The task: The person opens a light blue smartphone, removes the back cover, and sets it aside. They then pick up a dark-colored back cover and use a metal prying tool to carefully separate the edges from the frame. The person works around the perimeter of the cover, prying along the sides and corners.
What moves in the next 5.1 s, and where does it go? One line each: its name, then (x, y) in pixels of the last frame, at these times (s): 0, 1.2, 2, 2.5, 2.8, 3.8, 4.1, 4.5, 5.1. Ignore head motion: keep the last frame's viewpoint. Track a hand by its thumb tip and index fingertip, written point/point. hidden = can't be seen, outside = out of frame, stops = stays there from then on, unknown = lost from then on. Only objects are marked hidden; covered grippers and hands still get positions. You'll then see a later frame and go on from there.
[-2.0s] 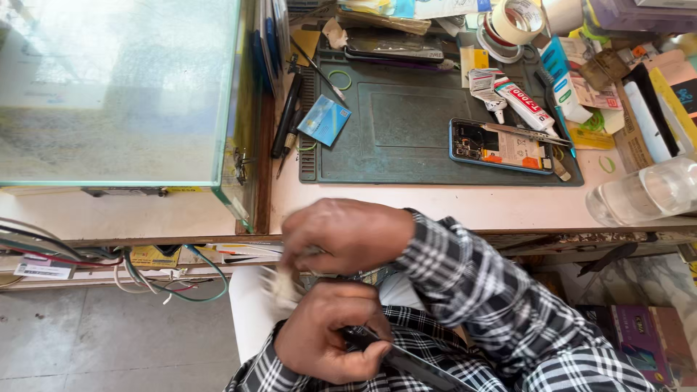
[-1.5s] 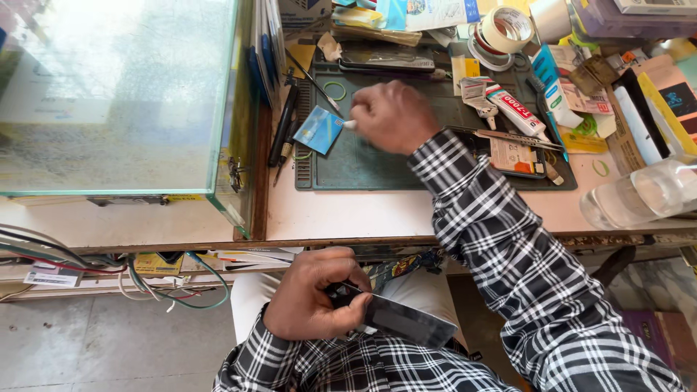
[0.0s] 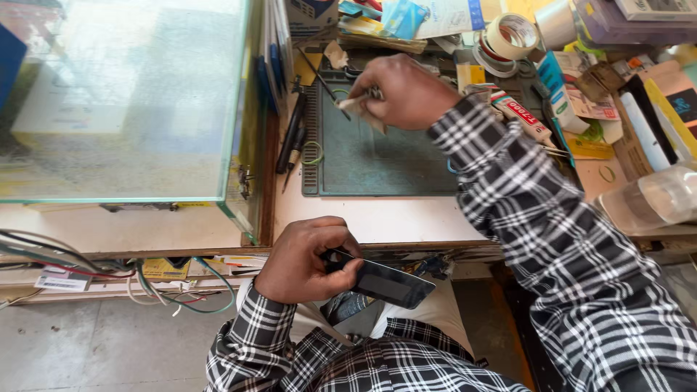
black phone back cover: (379, 280) (370, 287) (363, 288) (358, 287) (355, 287) (349, 288) (347, 292) (347, 297) (366, 287)
opened light blue smartphone: (452, 166) (489, 160) (378, 158) stops
small beige cloth: (363, 109) (496, 156) (417, 91) (513, 151) (461, 167) (498, 215) (487, 206) (550, 209) (363, 70)
left hand: (357, 266)/(353, 258) (351, 272)/(343, 265) (344, 274)/(336, 265) (341, 274)/(333, 264) (339, 272)/(332, 267) (331, 272)/(327, 265) (330, 276)/(324, 268) (326, 279)/(322, 270) (342, 269)/(337, 260)
right hand: (356, 106)/(352, 100) (481, 186)/(475, 139) (423, 108)/(410, 78) (519, 153)/(502, 149) (473, 165)/(465, 165) (543, 239)/(513, 214) (533, 232)/(494, 210) (573, 224)/(563, 210) (386, 78)/(365, 50)

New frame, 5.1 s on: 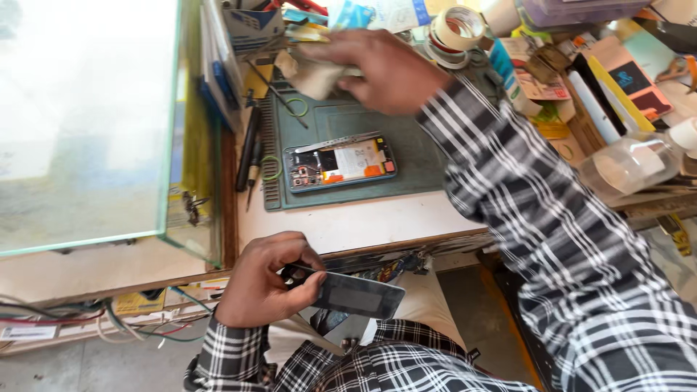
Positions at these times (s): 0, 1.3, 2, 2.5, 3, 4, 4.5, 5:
black phone back cover: (346, 293) (351, 284) (375, 231) (375, 220) (367, 221) (364, 241) (356, 234) (356, 235)
opened light blue smartphone: (341, 162) (356, 113) stops
metal tweezers: (335, 142) (343, 96) (352, 94) stops
small beige cloth: (315, 76) (255, 77) stops
left hand: (321, 278)/(314, 270) (327, 272)/(322, 265) (348, 240)/(345, 234) (327, 253)/(295, 205) (352, 277)/(335, 235) (355, 276)/(341, 243) (348, 269)/(334, 234) (361, 271)/(344, 227)
right hand: (342, 81)/(317, 56) (374, 129)/(360, 87) (423, 233)/(419, 221) (430, 221)/(432, 211) (417, 225)/(404, 187) (418, 221)/(407, 207) (422, 212)/(407, 199) (423, 213)/(415, 203)

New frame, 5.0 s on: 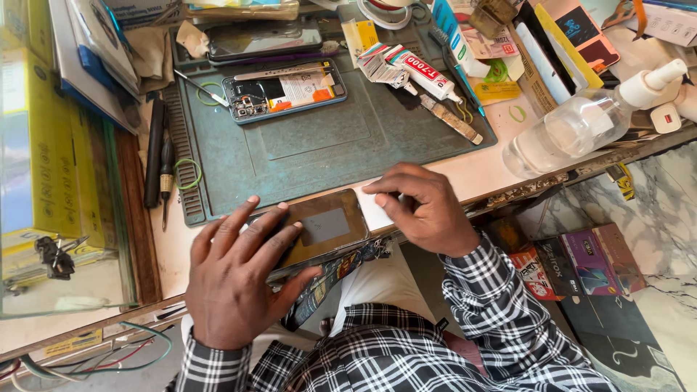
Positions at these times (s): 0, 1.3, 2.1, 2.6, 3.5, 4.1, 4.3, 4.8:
metal tweezers: (279, 72) (283, 68) (437, 171) (424, 208) (421, 218) (412, 225) stops
left hand: (319, 268)/(294, 223) (321, 253)/(299, 202) (325, 259)/(300, 203) (326, 256)/(299, 205) (370, 264)/(354, 206) (364, 250)/(354, 210) stops
right hand: (379, 196)/(368, 187) (309, 66)/(302, 51) (403, 177)/(406, 162) (394, 221)/(395, 207) (387, 212)/(397, 208) (384, 217)/(393, 212) (389, 214)/(401, 212) (385, 219)/(398, 216)

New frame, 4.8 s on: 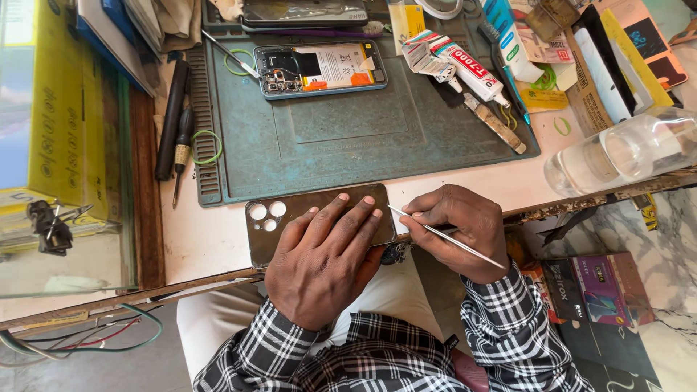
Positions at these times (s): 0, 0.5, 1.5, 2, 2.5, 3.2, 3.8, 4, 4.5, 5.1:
metal tweezers: (446, 236) (448, 234) (447, 231) (445, 233) (448, 223) stops

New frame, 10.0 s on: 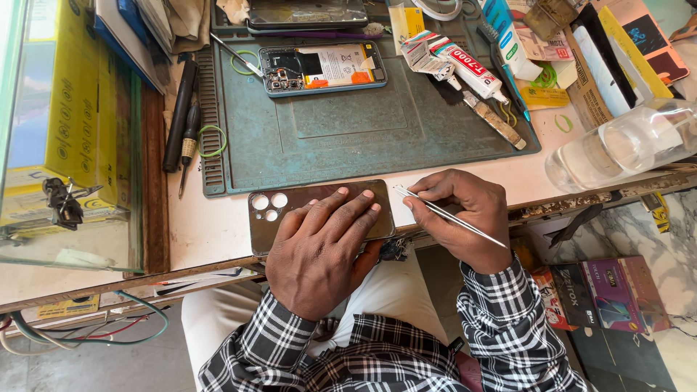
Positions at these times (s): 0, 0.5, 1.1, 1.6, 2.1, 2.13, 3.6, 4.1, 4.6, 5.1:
metal tweezers: (452, 218) (463, 214) (456, 231) (468, 185) (451, 191) (450, 191) (459, 213) (462, 211) (452, 217) (444, 213)
left hand: (378, 246)/(374, 205) (384, 243)/(373, 197) (382, 246)/(378, 233) (388, 268)/(363, 258) (374, 254)/(368, 199) (372, 256)/(369, 203) (366, 262)/(377, 215) (370, 258)/(374, 214) stops
right hand: (411, 201)/(423, 201) (418, 206)/(434, 209) (419, 252)/(427, 232) (435, 187)/(437, 170) (413, 194)/(416, 187) (413, 195)/(416, 188) (418, 214)/(421, 206) (420, 211)/(421, 204) (414, 216)/(415, 206) (403, 211)/(406, 203)

